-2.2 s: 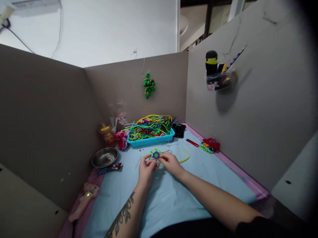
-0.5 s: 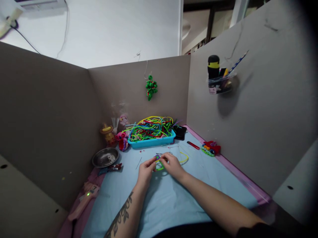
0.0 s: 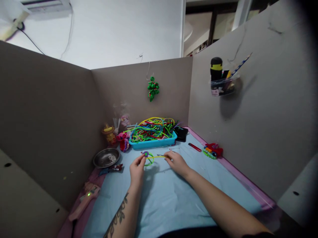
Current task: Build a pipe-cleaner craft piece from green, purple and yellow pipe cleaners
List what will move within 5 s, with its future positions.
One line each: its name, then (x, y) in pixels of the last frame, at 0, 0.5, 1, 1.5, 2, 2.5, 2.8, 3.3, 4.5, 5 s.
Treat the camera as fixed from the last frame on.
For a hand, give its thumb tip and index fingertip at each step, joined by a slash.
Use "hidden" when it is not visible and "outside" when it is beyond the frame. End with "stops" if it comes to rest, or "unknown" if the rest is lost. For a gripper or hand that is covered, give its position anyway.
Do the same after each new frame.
green, purple and yellow pipe-cleaner craft piece: (149, 157) (145, 158) (156, 164) (158, 164) (157, 163) (160, 162) (163, 164) (161, 163) (155, 157) (152, 157)
left hand: (146, 158)/(145, 154) (142, 156)/(141, 154) (153, 161)/(153, 159) (154, 162)/(154, 159) (153, 160)/(152, 157) (156, 162)/(154, 159) (159, 164)/(157, 161) (157, 162)/(155, 159) (151, 159)/(149, 158) (148, 158)/(146, 157)
right hand: (166, 158)/(163, 157) (173, 150)/(171, 150) (167, 154)/(164, 154) (164, 160)/(160, 159) (162, 160)/(160, 160) (166, 154)/(165, 155) (166, 156)/(164, 155) (165, 159)/(162, 158) (156, 170)/(160, 173) (159, 170)/(159, 171)

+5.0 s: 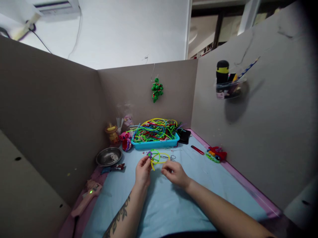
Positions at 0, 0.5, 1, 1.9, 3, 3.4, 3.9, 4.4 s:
green, purple and yellow pipe-cleaner craft piece: (154, 158) (158, 158) (160, 158) (159, 160) (162, 162) (162, 163) (158, 160) (158, 161)
left hand: (151, 159)/(149, 157) (155, 161)/(153, 158) (158, 162)/(155, 160) (157, 162)/(154, 161) (163, 166)/(160, 160) (161, 164)/(159, 160) (155, 160)/(153, 156) (156, 160)/(153, 156)
right hand: (162, 171)/(161, 172) (166, 162)/(164, 161) (159, 171)/(155, 171) (166, 161)/(163, 157) (165, 161)/(163, 162) (165, 162)/(163, 163) (167, 158)/(166, 155) (162, 163)/(161, 161)

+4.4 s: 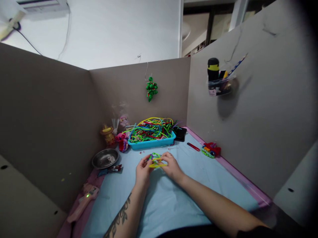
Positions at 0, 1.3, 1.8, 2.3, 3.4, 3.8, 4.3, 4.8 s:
right hand: (159, 162)/(158, 160) (158, 162)/(155, 161) (158, 163)/(155, 161) (159, 162)/(157, 161) (163, 155)/(162, 155) (159, 163)/(157, 159) (158, 160)/(160, 162) (159, 160)/(160, 162)

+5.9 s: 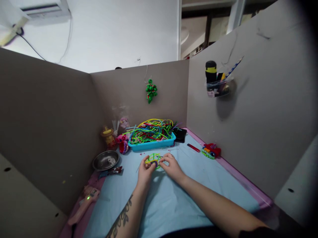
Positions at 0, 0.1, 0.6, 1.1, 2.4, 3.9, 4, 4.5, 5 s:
green, purple and yellow pipe-cleaner craft piece: (154, 161) (154, 161) (155, 161) (156, 159) (156, 163) (162, 171) (162, 169) (164, 162) (161, 163)
left hand: (156, 163)/(149, 156) (156, 163)/(149, 156) (157, 164)/(149, 157) (158, 164)/(153, 157) (158, 165)/(152, 158) (160, 172)/(154, 155) (157, 169)/(150, 154) (161, 167)/(156, 159) (160, 165)/(153, 156)
right hand: (160, 162)/(159, 163) (159, 163)/(158, 163) (159, 164)/(159, 165) (161, 162)/(161, 164) (161, 164)/(160, 166) (164, 166)/(156, 162) (165, 164)/(157, 161) (165, 156)/(164, 153) (163, 158)/(161, 154)

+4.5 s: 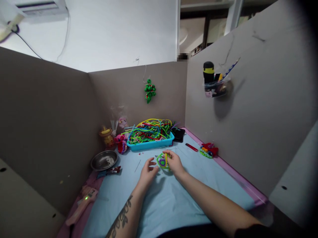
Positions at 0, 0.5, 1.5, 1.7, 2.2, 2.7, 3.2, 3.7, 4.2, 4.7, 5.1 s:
green, purple and yellow pipe-cleaner craft piece: (163, 161) (159, 162) (153, 165) (151, 165) (153, 165) (152, 166) (152, 164) (152, 165) (152, 161) (155, 160) (153, 162)
left hand: (159, 166)/(154, 159) (158, 164)/(152, 155) (151, 161)/(146, 158) (150, 160)/(145, 159) (150, 161)/(146, 159) (150, 161)/(145, 158) (149, 160)/(145, 158) (150, 160)/(148, 156) (151, 161)/(149, 156) (153, 162)/(151, 158) (151, 160)/(148, 158)
right hand: (164, 156)/(163, 153) (161, 158)/(160, 154) (165, 155)/(163, 155) (166, 157)/(162, 156) (162, 162)/(157, 161) (160, 168)/(154, 168) (159, 166)/(155, 167) (157, 166)/(156, 165) (158, 167)/(157, 161) (154, 173)/(153, 174) (156, 187)/(151, 182)

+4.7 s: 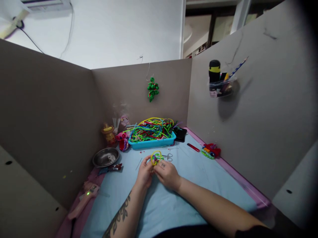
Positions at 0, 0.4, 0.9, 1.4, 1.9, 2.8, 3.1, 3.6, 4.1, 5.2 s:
left hand: (155, 160)/(152, 156) (152, 159)/(149, 156) (157, 162)/(154, 157) (157, 162)/(155, 158) (157, 162)/(155, 158) (155, 162)/(153, 157) (155, 161)/(152, 156) (158, 163)/(154, 157) (155, 160)/(151, 156) (157, 160)/(147, 152)
right hand: (155, 171)/(154, 172) (157, 185)/(152, 180) (162, 161)/(157, 159) (165, 158)/(162, 158) (167, 155)/(165, 156) (172, 152)/(168, 147) (160, 162)/(159, 162) (160, 158)/(160, 160) (160, 160)/(160, 162) (159, 162)/(161, 166)

